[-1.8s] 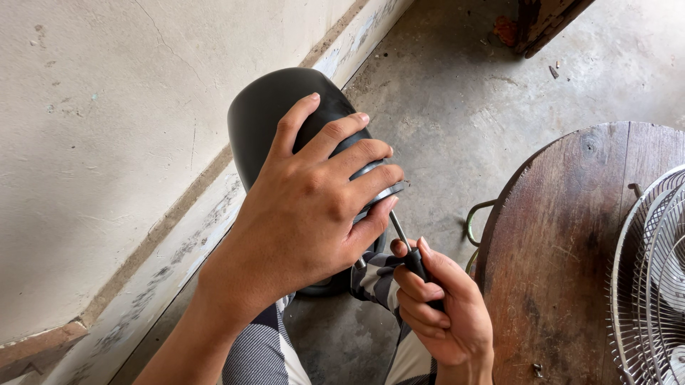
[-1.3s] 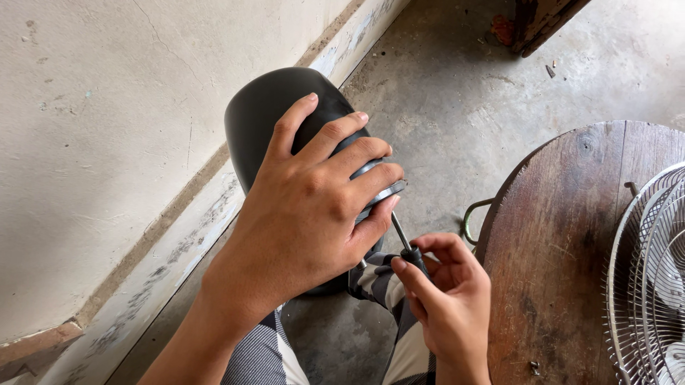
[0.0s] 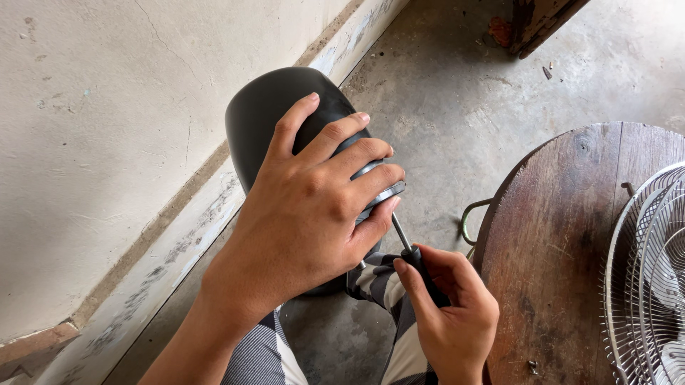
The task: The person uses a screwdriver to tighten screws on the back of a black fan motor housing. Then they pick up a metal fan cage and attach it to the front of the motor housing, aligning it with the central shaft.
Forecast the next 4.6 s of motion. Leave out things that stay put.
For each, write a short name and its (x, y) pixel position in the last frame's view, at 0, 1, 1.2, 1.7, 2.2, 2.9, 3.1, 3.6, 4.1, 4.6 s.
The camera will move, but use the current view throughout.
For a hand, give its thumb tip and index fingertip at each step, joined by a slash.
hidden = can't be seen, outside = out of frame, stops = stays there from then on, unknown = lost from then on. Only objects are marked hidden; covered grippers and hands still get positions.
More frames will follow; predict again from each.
black fan motor housing: (304, 139) (302, 138) (302, 138) (314, 152) (324, 154) (323, 147) (326, 145) (332, 146) stops
black-handled screwdriver: (413, 258) (414, 261) (411, 258) (446, 246) (419, 198) (420, 189) (421, 187) (423, 185) stops
left hand: (398, 204)/(392, 182) (396, 204)/(390, 182) (399, 203)/(393, 178) (375, 224)/(355, 167) (322, 251)/(308, 201) (342, 225)/(319, 175) (344, 221)/(321, 173) (356, 226)/(336, 181) (356, 234)/(331, 183) (361, 228)/(328, 182)
right hand: (402, 267)/(414, 250) (432, 246)/(397, 270) (430, 244)/(393, 264) (429, 248)/(419, 231) (414, 197)/(412, 186) (417, 184)/(409, 171) (412, 185)/(409, 173) (411, 181)/(410, 171) (409, 185)/(416, 169) (418, 185)/(414, 174)

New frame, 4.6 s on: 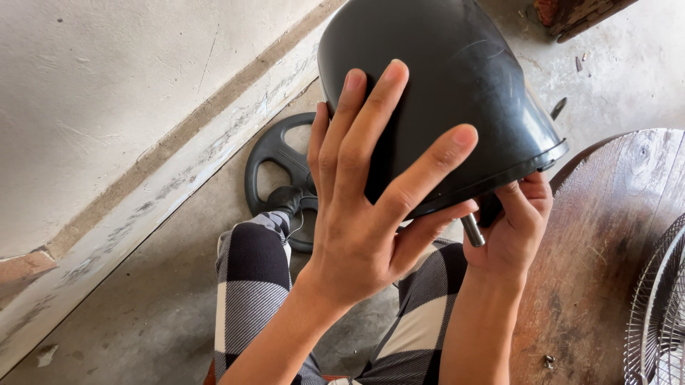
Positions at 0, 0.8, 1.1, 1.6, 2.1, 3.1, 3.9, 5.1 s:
black-handled screwdriver: (521, 169) (519, 165) (481, 200) (483, 201) (491, 184) (507, 187) (517, 189) (535, 182)
left hand: (478, 209)/(462, 137) (488, 202)/(466, 131) (460, 198)/(450, 140) (475, 198)/(458, 131) (475, 181)/(453, 111) (454, 215)/(436, 157) (446, 217)/(431, 141) (459, 214)/(448, 146)
right hand: (508, 166)/(505, 152) (500, 162)/(499, 146) (495, 163)/(489, 146) (495, 159)/(486, 150) (511, 149)/(494, 132) (517, 183)/(494, 170) (498, 185)/(499, 168) (518, 174)/(512, 164)

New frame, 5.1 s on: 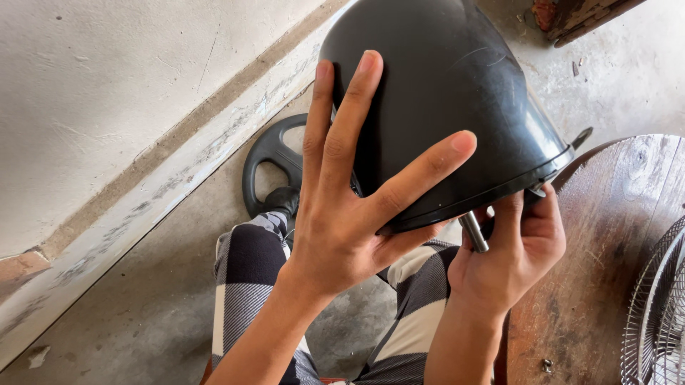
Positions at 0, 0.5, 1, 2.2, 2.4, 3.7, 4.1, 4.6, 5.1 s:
black fan motor housing: (439, 107) (438, 103) (441, 102) (437, 100) (437, 99) (441, 94) (442, 100) (465, 106) (472, 112)
black-handled screwdriver: (534, 188) (536, 189) (535, 185) (497, 195) (496, 193) (488, 190) (491, 211) (486, 288) (478, 287)
left hand: (461, 219)/(452, 153) (463, 211)/(447, 146) (463, 216)/(450, 155) (438, 217)/(427, 140) (444, 220)/(435, 144) (483, 214)/(499, 122) (469, 216)/(493, 117) (466, 226)/(499, 145) (466, 231)/(511, 164)
right hand: (517, 180)/(511, 170) (520, 173)/(517, 171) (516, 174)/(520, 157) (518, 181)/(495, 177) (516, 179)/(494, 166) (490, 192)/(494, 143) (487, 204)/(494, 165) (472, 290)/(495, 268) (469, 291)/(489, 269)

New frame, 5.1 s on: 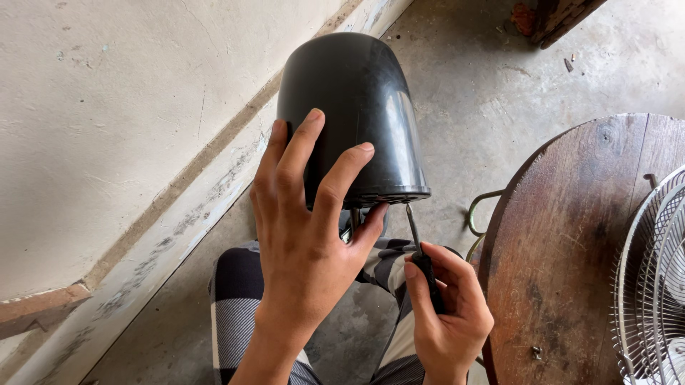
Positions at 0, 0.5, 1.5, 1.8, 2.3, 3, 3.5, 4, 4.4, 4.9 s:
black fan motor housing: (351, 120) (352, 118) (344, 113) (342, 112) (340, 113) (337, 113) (339, 114) (338, 114) (340, 116) (347, 109)
black-handled screwdriver: (422, 261) (423, 259) (441, 235) (450, 219) (456, 203) (458, 195) (458, 200) (455, 209) (445, 216) (441, 222)
left hand: (386, 211)/(363, 151) (391, 209)/(373, 149) (387, 193)/(389, 126) (409, 206)/(390, 127) (414, 188)/(396, 129) (417, 179)/(402, 123) (416, 183)/(405, 132) (404, 190)/(396, 139) (394, 190)/(388, 140) (390, 193)/(386, 140)
right hand: (414, 266)/(430, 245) (412, 262)/(430, 242) (452, 232)/(446, 218) (456, 213)/(452, 200) (463, 195)/(459, 183) (465, 185)/(460, 174) (445, 204)/(463, 182) (448, 213)/(460, 194) (454, 216)/(440, 206) (463, 209)/(424, 225)

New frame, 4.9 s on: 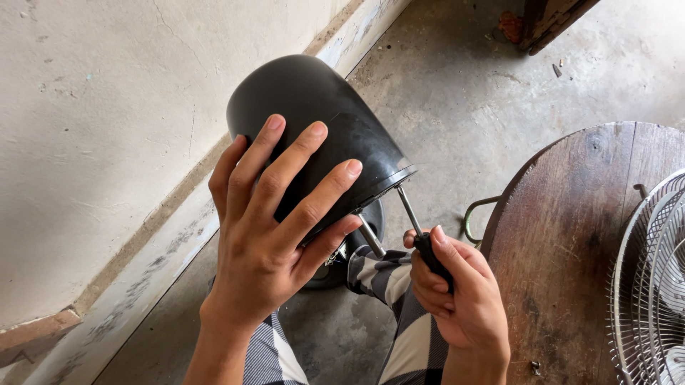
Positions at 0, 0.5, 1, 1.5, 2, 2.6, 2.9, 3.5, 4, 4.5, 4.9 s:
black-handled screwdriver: (423, 242) (423, 240) (428, 234) (425, 231) (407, 250) (405, 252) stops
left hand: (363, 223)/(355, 171) (360, 221)/(352, 168) (361, 217)/(350, 163) (387, 263)/(381, 235) (372, 270)/(364, 250) (366, 269)/(363, 250) (364, 265)/(358, 250) (368, 263)/(358, 245) (353, 257)/(351, 246) (377, 239)/(347, 175) (365, 207)/(352, 155)
right hand: (444, 229)/(406, 245) (444, 224)/(412, 236) (429, 238)/(428, 224) (416, 244)/(435, 220) (409, 260)/(409, 250) (423, 251)/(391, 255) (425, 244)/(397, 263) (413, 257)/(403, 244) (420, 249)/(389, 252) (412, 257)/(391, 246) (409, 261)/(393, 250)

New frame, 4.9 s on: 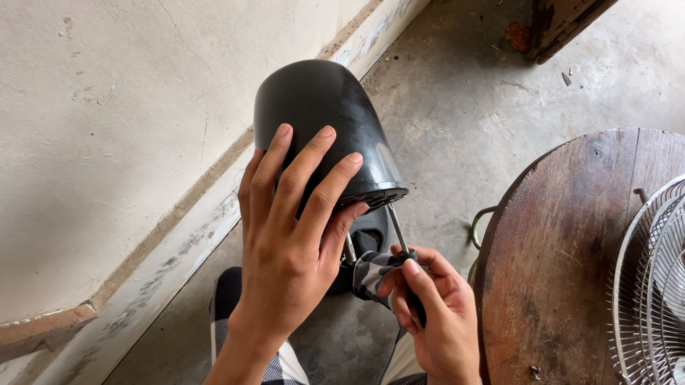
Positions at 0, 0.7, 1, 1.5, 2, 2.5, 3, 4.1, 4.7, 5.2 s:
black-handled screwdriver: (408, 258) (411, 258) (413, 256) (410, 255) (406, 261) (412, 265) (436, 207) (426, 206) (426, 203) (433, 200)
left hand: (367, 208)/(355, 159) (362, 210)/(357, 159) (363, 211)/(356, 159) (360, 211)/(357, 161) (360, 211)/(359, 162) (358, 216)/(343, 167) (346, 229)/(297, 188) (331, 229)/(291, 188) (328, 229)/(290, 188) (325, 228)/(280, 188)
right hand: (412, 263)/(397, 251) (430, 250)/(387, 262) (429, 247)/(397, 253) (417, 257)/(404, 254) (428, 252)/(389, 265) (433, 253)/(394, 270) (404, 211)/(413, 188) (405, 201)/(404, 189) (400, 204)/(405, 189) (405, 203)/(411, 184)

